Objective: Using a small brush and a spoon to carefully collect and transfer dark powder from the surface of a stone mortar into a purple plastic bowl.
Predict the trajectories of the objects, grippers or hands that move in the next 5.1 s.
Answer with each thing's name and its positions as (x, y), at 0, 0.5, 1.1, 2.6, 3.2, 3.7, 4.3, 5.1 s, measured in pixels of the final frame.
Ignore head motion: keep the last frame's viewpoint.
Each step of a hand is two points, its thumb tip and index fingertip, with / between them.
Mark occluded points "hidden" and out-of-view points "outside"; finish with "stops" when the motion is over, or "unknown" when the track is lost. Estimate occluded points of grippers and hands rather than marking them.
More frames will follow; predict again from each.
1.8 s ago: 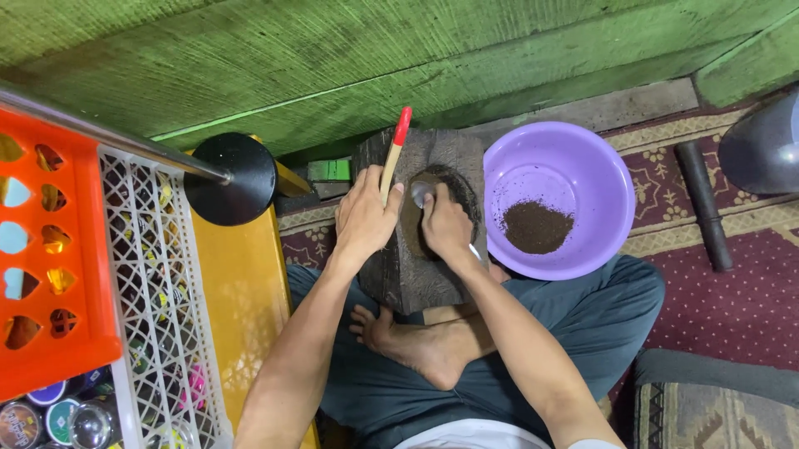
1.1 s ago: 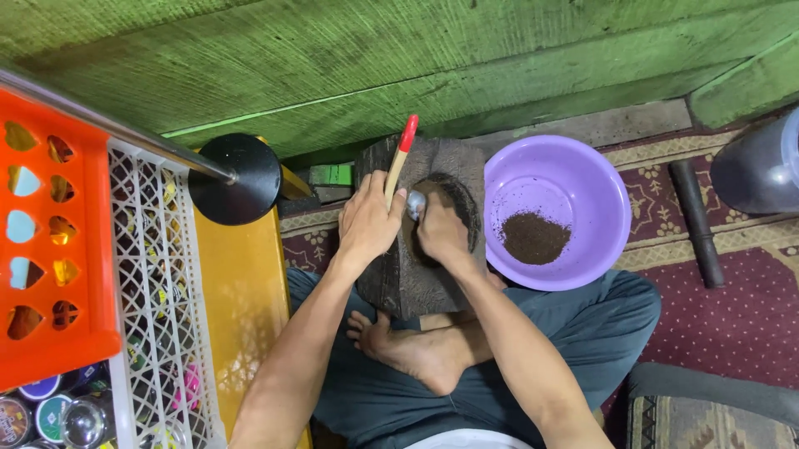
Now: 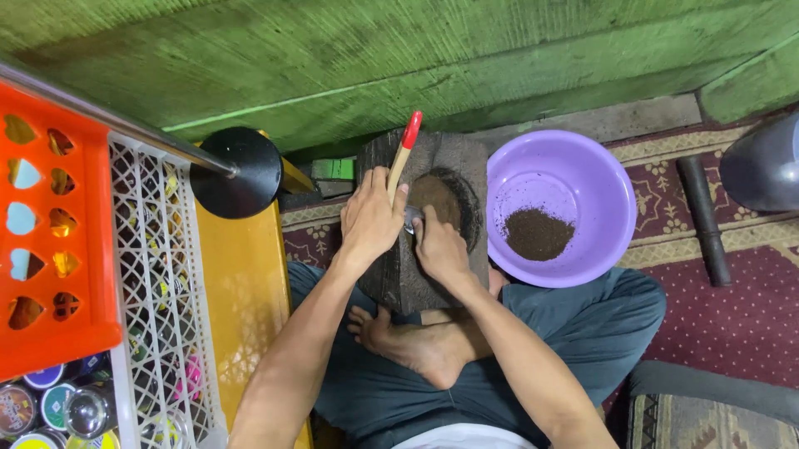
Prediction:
metal spoon: (437, 246) (439, 235) (444, 224) (444, 255) (447, 254) (442, 243) (442, 244) (454, 239)
right hand: (419, 221)/(424, 218) (424, 210)/(428, 207) (430, 203)/(433, 201) (418, 230)/(422, 231) (423, 234)/(425, 229) (419, 219)/(424, 215) (419, 219)/(422, 220) (425, 237)/(432, 239)

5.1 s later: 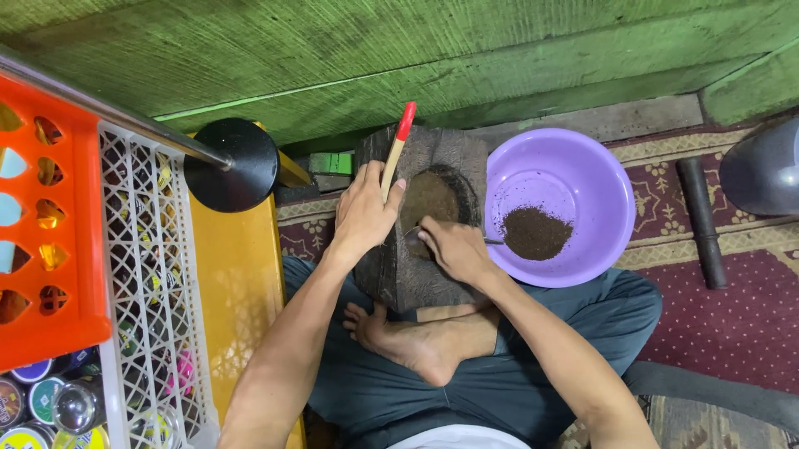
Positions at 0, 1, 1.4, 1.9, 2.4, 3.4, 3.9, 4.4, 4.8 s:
small wooden brush with red tip: (396, 150) (398, 148) (399, 148) (400, 149) (373, 181) (391, 267) (388, 274) (396, 284) (396, 286)
metal spoon: (452, 236) (453, 227) (456, 207) (459, 221) (461, 237) (465, 207) (457, 201) (453, 216) (445, 225)
left hand: (398, 182)/(386, 174) (398, 183)/(386, 174) (399, 182)/(386, 173) (402, 182)/(386, 173) (395, 226)/(377, 208) (426, 299)/(405, 278) (422, 285)/(400, 272) (415, 281)/(397, 272) (413, 282)/(398, 277)
right hand: (423, 233)/(430, 235) (437, 211)/(434, 210) (440, 192)/(437, 187) (439, 206)/(438, 204) (441, 237)/(431, 225) (446, 196)/(441, 190) (437, 192)/(433, 186) (438, 203)/(434, 197) (427, 217)/(423, 205)

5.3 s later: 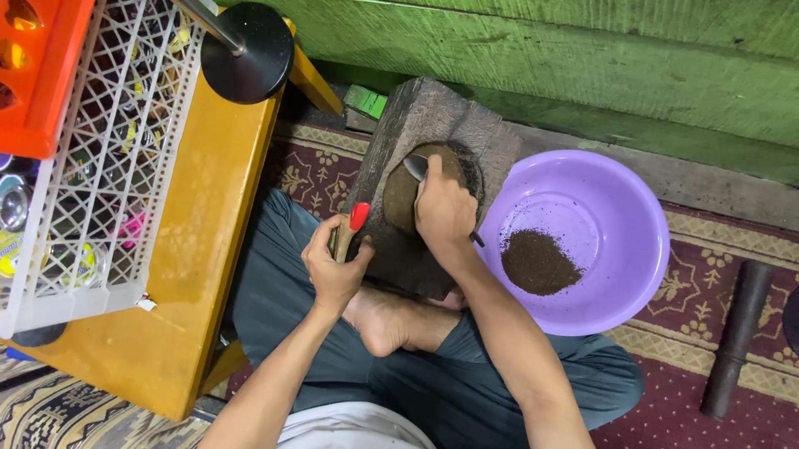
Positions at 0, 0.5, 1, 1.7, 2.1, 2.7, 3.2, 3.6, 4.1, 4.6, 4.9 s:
metal spoon: (443, 201) (443, 210) (441, 228) (441, 222) (426, 232) (426, 232) (427, 216) (430, 224) (434, 239) (438, 243) (430, 236)
right hand: (429, 181)/(435, 166) (429, 189)/(432, 180) (425, 209)/(429, 196) (428, 201)/(432, 190) (414, 221)/(419, 198) (412, 220)/(419, 198) (414, 203)/(420, 184) (417, 209)/(424, 189) (424, 228)/(420, 209) (425, 237)/(416, 217) (420, 219)/(412, 189)

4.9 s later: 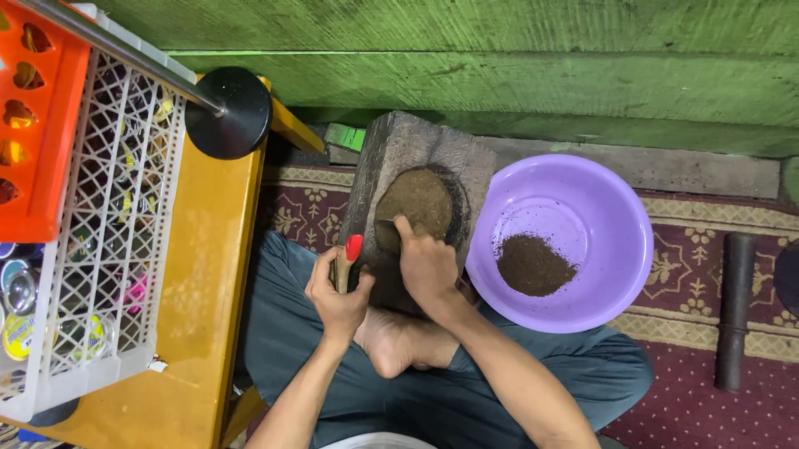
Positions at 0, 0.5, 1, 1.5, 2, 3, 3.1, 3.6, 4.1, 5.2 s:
small wooden brush with red tip: (345, 263) (347, 262) (350, 252) (361, 206) (362, 202) (363, 197) stops
metal spoon: (424, 256) (426, 253) (429, 250) (433, 244) (432, 250) (442, 213) (440, 214) (410, 242) (437, 217) (433, 216)
left hand: (362, 266)/(348, 252) (363, 266)/(350, 250) (369, 268)/(354, 251) (376, 217)/(359, 213) (369, 212)/(359, 210) stops
right hand: (412, 241)/(400, 213) (416, 240)/(403, 214) (414, 238)/(405, 220) (418, 227)/(412, 220) (417, 234)/(415, 227) (438, 196)/(442, 189) (438, 196)/(440, 190) (401, 226)/(407, 207) (433, 196)/(433, 186) (425, 197)/(430, 187)

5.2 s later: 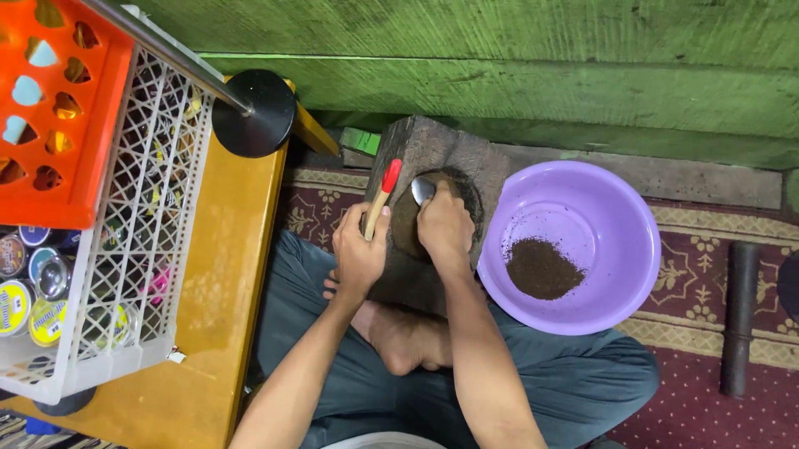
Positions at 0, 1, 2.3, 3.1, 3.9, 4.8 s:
metal spoon: (442, 220) (432, 232) (440, 225) (433, 239) (441, 250) (443, 243)
right hand: (434, 201)/(439, 192) (423, 211)/(422, 201) (429, 205)/(434, 196) (417, 220)/(419, 215) (419, 234)/(421, 232) (422, 230)/(419, 229)

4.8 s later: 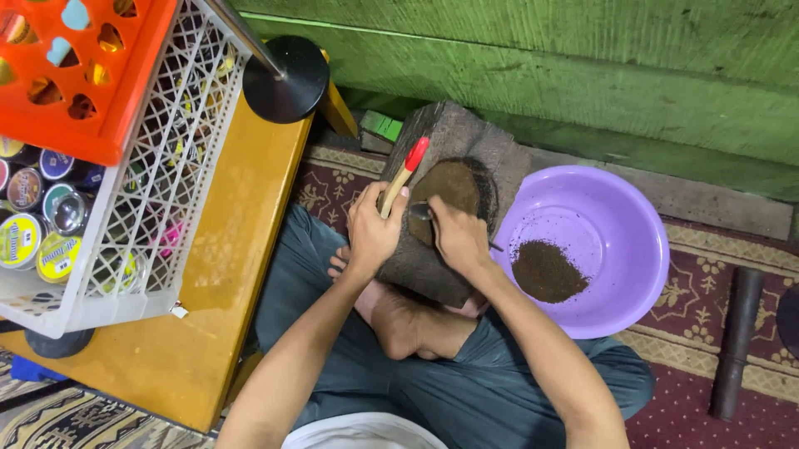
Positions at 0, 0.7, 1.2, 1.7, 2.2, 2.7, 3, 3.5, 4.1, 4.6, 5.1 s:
metal spoon: (456, 228) (468, 221) (466, 238) (465, 239) (465, 237) (463, 239) (477, 245) (482, 243) (476, 221) (481, 197) (489, 192)
right hand: (437, 213)/(434, 212) (448, 214)/(441, 213) (453, 224)/(435, 223) (448, 226)/(434, 227) (445, 222)/(437, 227) (444, 224)/(434, 227) (457, 233)/(442, 229) (461, 231)/(449, 228) (455, 220)/(444, 217) (464, 204)/(452, 188) (468, 186)/(461, 175)

